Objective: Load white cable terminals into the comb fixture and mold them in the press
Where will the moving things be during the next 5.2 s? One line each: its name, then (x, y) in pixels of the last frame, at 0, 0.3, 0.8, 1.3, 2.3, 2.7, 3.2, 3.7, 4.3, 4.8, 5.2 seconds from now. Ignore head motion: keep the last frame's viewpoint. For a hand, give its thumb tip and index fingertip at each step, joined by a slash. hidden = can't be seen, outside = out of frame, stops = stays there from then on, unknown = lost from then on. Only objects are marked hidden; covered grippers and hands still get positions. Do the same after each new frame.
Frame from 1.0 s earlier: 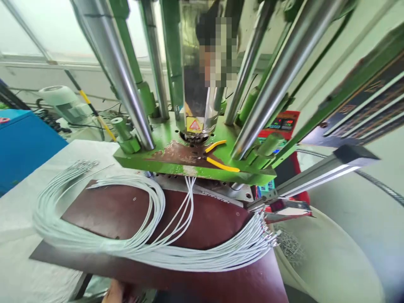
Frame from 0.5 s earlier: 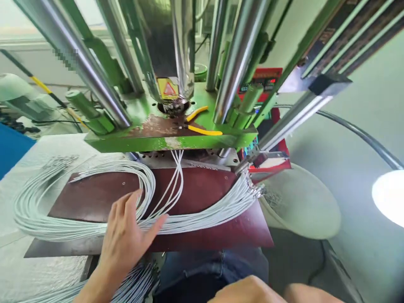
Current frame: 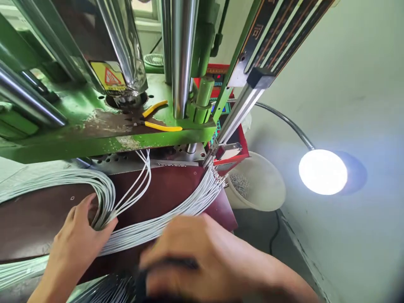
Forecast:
metal comb fixture bar: (173, 164) (173, 164) (173, 164) (173, 164) (173, 164) (173, 164) (173, 164) (173, 164) (173, 164) (173, 164) (176, 178)
four white cables with bare metal terminals: hidden hidden hidden hidden (146, 218) (143, 220) (180, 223) (213, 231) (215, 240) (202, 251) (191, 253)
large looped bundle of white cables: (79, 248) (64, 252) outside (79, 279) stops
left hand: (111, 215)/(96, 196) (88, 202)/(82, 203) (107, 221)/(85, 202) (140, 241)/(139, 232) (132, 229)/(125, 247) (138, 239)/(135, 242) (180, 239)/(174, 253) unknown
right hand: (147, 269)/(148, 249) (175, 211)/(184, 216) (171, 173)/(173, 168) (182, 171)/(179, 169) (138, 282)/(135, 248) (175, 225)/(177, 207) (189, 230)/(184, 207) (211, 212)/(193, 208) (210, 212)/(195, 199) (183, 195)/(178, 185) (183, 185)/(184, 179)

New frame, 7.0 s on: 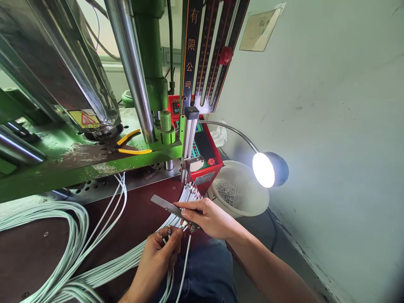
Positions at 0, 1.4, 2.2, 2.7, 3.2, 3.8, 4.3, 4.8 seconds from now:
metal comb fixture bar: (174, 210) (178, 216) (175, 217) (184, 209) (180, 210) (176, 210) (167, 201) (159, 206)
four white cables with bare metal terminals: (177, 265) (182, 265) (181, 265) (186, 257) (183, 259) (181, 257) (174, 241) (174, 235)
four white cables with molded plugs: (119, 198) (119, 198) (119, 198) (119, 198) (119, 198) (119, 198) (119, 198) (126, 205)
left hand: (184, 228)/(180, 245) (183, 231)/(176, 244) (183, 229)/(177, 246) (175, 226)/(179, 224) (179, 226)/(178, 244) (177, 218)/(176, 235) (118, 207)/(114, 203) (127, 167)/(132, 171)
right hand: (181, 214)/(171, 208) (186, 219)/(175, 212) (185, 222)/(174, 215) (191, 214)/(180, 207) (189, 214)/(179, 210) (184, 214)/(174, 209) (174, 205)/(174, 205) (169, 202)/(169, 197)

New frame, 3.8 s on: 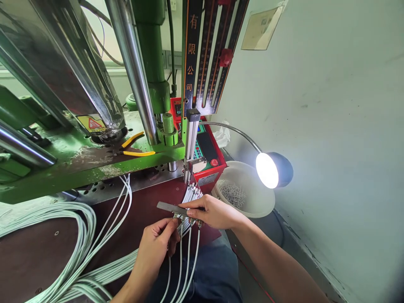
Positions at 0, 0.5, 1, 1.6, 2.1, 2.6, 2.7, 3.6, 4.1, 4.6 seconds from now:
metal comb fixture bar: (179, 211) (173, 202) (170, 205) stops
metal comb fixture bar: hidden hidden hidden hidden hidden (134, 183) (138, 192) (134, 204) (136, 198) (133, 191)
four white cables with bare metal terminals: (184, 258) (178, 242) (178, 235) (174, 228) stops
four white cables with molded plugs: (124, 199) (124, 199) (132, 205) (132, 199) (129, 196) (128, 212) (134, 220) (136, 233) (138, 228) (177, 246)
left hand: (181, 219)/(180, 236) (123, 208)/(120, 204) (132, 169)/(137, 172) (129, 169)/(135, 172) (127, 169)/(132, 169) (130, 211)/(140, 211) (136, 222)/(146, 224) (136, 233)/(143, 233) (133, 221)/(145, 219) (149, 258)/(163, 229)
right hand: (187, 215)/(178, 210) (177, 206)/(178, 206) (173, 203)/(173, 199) (146, 167)/(148, 163) unknown

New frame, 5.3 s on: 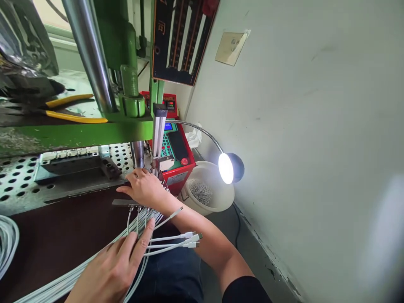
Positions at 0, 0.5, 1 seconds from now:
four white cables with bare metal terminals: (140, 229) (140, 229) (138, 246)
right hand: (111, 193)/(127, 181) (123, 193)/(124, 183) (139, 209)/(139, 207)

